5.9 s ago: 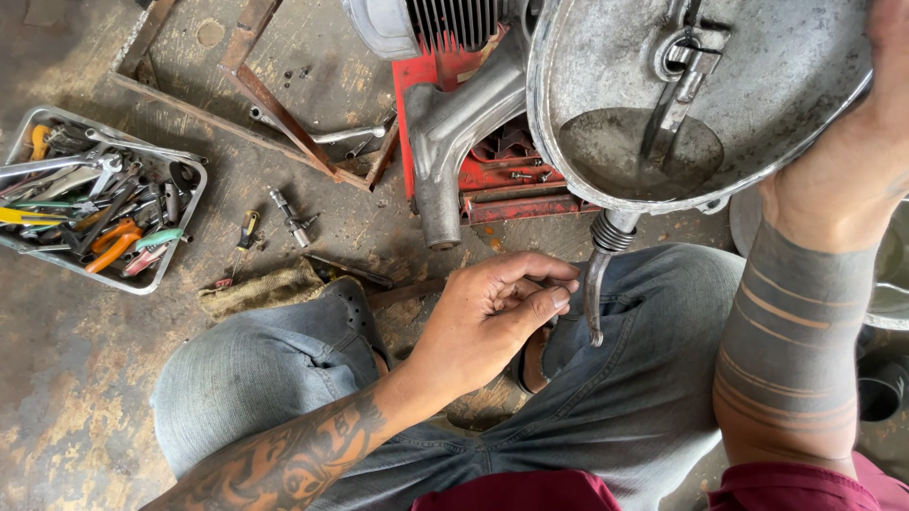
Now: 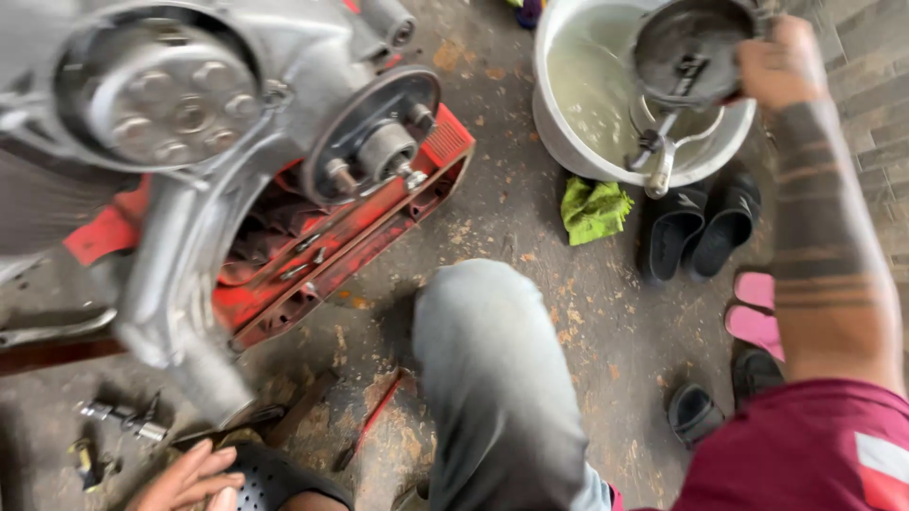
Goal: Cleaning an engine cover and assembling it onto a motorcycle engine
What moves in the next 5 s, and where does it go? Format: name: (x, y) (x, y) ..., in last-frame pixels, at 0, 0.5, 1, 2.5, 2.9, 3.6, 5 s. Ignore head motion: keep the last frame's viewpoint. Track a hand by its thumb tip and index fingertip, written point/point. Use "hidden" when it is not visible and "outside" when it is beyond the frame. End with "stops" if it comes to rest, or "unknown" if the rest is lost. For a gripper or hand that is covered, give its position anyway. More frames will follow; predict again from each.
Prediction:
dull grey round engine cover with lever: (695, 54) (456, 245) (128, 507) (188, 321) (188, 317) outside (53, 384)
left hand: outside/(201, 450) outside outside outside outside outside outside

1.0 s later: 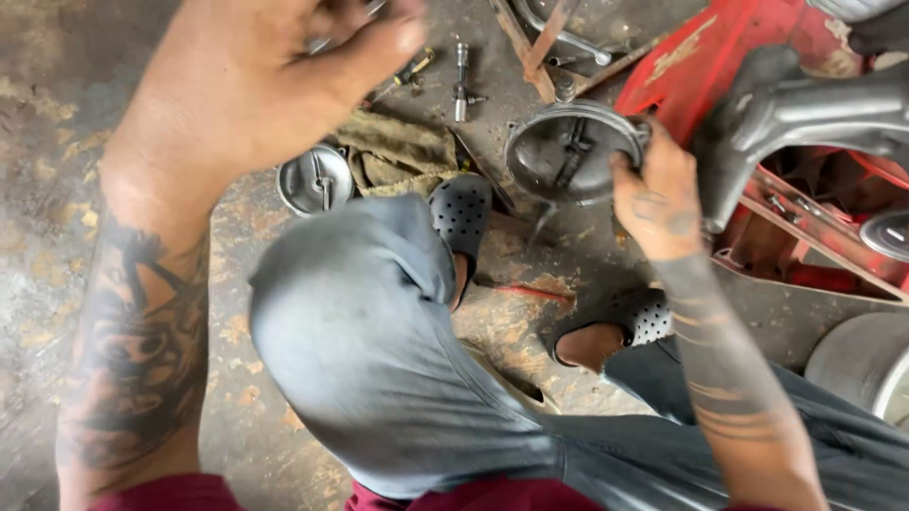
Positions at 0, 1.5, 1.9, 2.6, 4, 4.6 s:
dull grey round engine cover with lever: (572, 153) (591, 86) (582, 81) (404, 85) outside outside
shiny silver round engine cover with lever: (314, 180) (314, 180) (338, 160) (338, 149) (338, 149) (349, 200)
left hand: (375, 44)/(377, 6) (307, 139)/(295, 127) (334, 175)/(331, 177) (298, 160)/(297, 167) (347, 124)/(327, 104) (343, 211)/(323, 212)
right hand: (626, 161)/(634, 123) (607, 86)/(621, 65) (599, 87)/(611, 64) (419, 98)/(441, 98) (517, 34)/(529, 30) outside

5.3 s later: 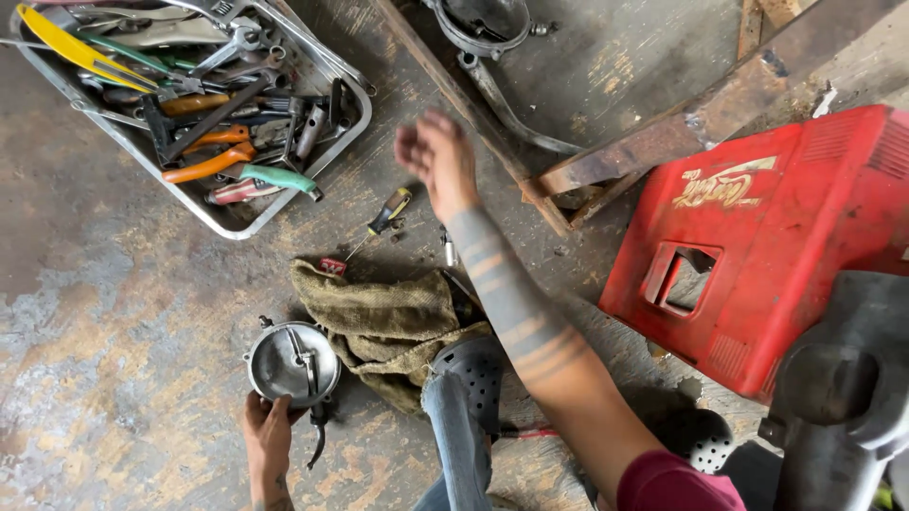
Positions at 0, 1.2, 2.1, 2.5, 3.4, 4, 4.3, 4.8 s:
shiny silver round engine cover with lever: (293, 365) (417, 243) (447, 240) (423, 250) (423, 239) (402, 244) (392, 245) (411, 256)
olive-brown rag with red tag: (384, 324) (384, 324) (354, 288) (406, 295) (330, 292) (382, 292) (378, 285) (360, 293)
left hand: (286, 395)/(278, 379) (404, 290)/(368, 260) (363, 331)/(346, 326) (422, 308)/(405, 279) (361, 318)/(348, 289) (391, 327)/(393, 286) (381, 334)/(392, 294) (387, 313)/(384, 273)
right hand: (422, 126)/(414, 114) (428, 324)/(428, 304) (452, 295)/(459, 294) (446, 309)/(444, 294) (443, 303)/(451, 306) (438, 307)/(431, 275) (427, 307)/(410, 276) (446, 317)/(445, 290)

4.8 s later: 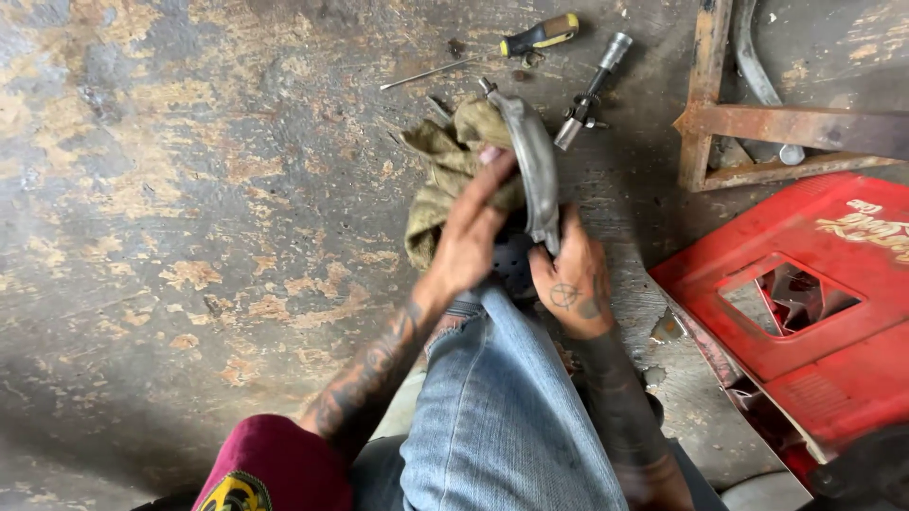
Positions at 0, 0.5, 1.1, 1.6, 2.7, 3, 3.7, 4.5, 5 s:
shiny silver round engine cover with lever: (528, 163) (547, 175) (607, 193) (658, 188) (855, 201) outside hidden outside outside
olive-brown rag with red tag: (454, 168) (483, 159) (512, 160) (469, 155) (368, 213) (410, 206) stops
left hand: (495, 213)/(519, 165) (472, 216)/(491, 212) (562, 261)/(588, 190) (390, 200)/(417, 172) (341, 270)/(318, 232) (316, 302)/(289, 246) unknown
right hand: (537, 253)/(550, 224) (538, 257)/(546, 260) (546, 257)/(556, 233) (605, 275)/(612, 294) (754, 362)/(726, 308) outside/(804, 476) unknown

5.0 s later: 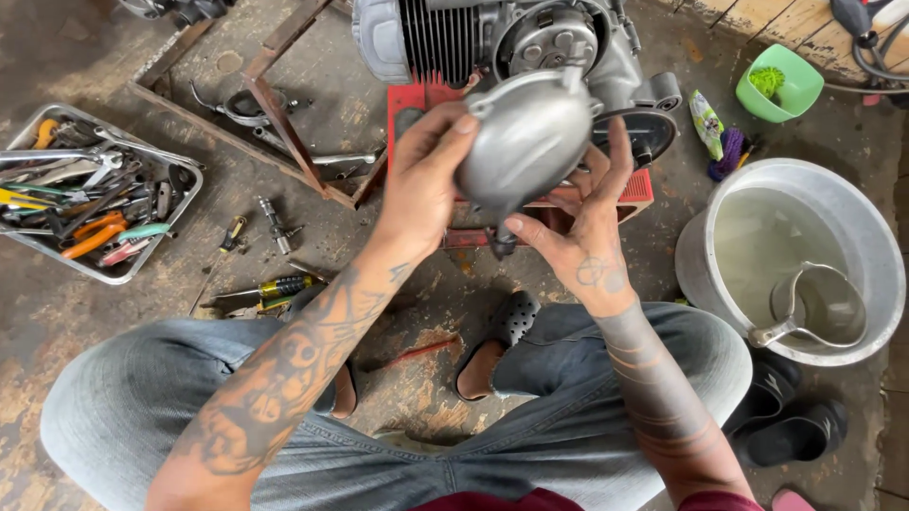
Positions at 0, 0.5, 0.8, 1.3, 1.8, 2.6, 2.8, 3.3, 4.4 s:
dull grey round engine cover with lever: (249, 106) (249, 106) (249, 106) (249, 106) (313, 103) (240, 72) (171, 96) (92, 251) (186, 179)
shiny silver round engine cover with lever: (524, 139) (612, 149) (577, 158) (344, 247) (415, 262) (321, 186) (279, 144) (281, 93) (261, 71)
left hand: (471, 117)/(487, 125) (594, 163)/(606, 141) (447, 219)/(473, 168) (233, 155)/(223, 131) (305, 136)/(303, 113) (245, 98)/(233, 89) (188, 147)/(172, 137) (113, 299)/(87, 293) (198, 239)/(180, 225)
right hand: (502, 219)/(614, 125) (561, 225)/(649, 148) (562, 329)/(602, 232) (420, 323)/(409, 239) (463, 296)/(462, 292) (374, 229)/(368, 220) (322, 152)/(308, 183) (313, 97)/(282, 113) (265, 230)/(255, 184)

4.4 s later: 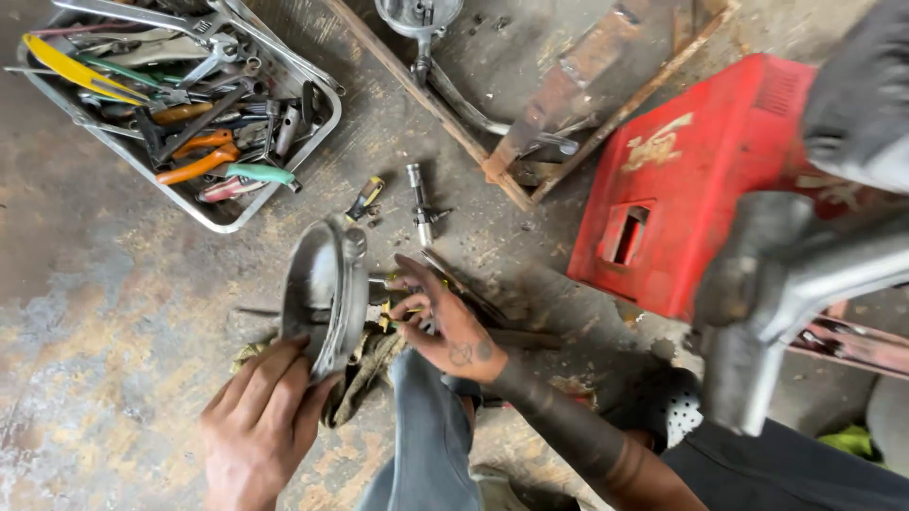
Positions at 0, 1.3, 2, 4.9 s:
dull grey round engine cover with lever: (322, 298) hidden outside outside

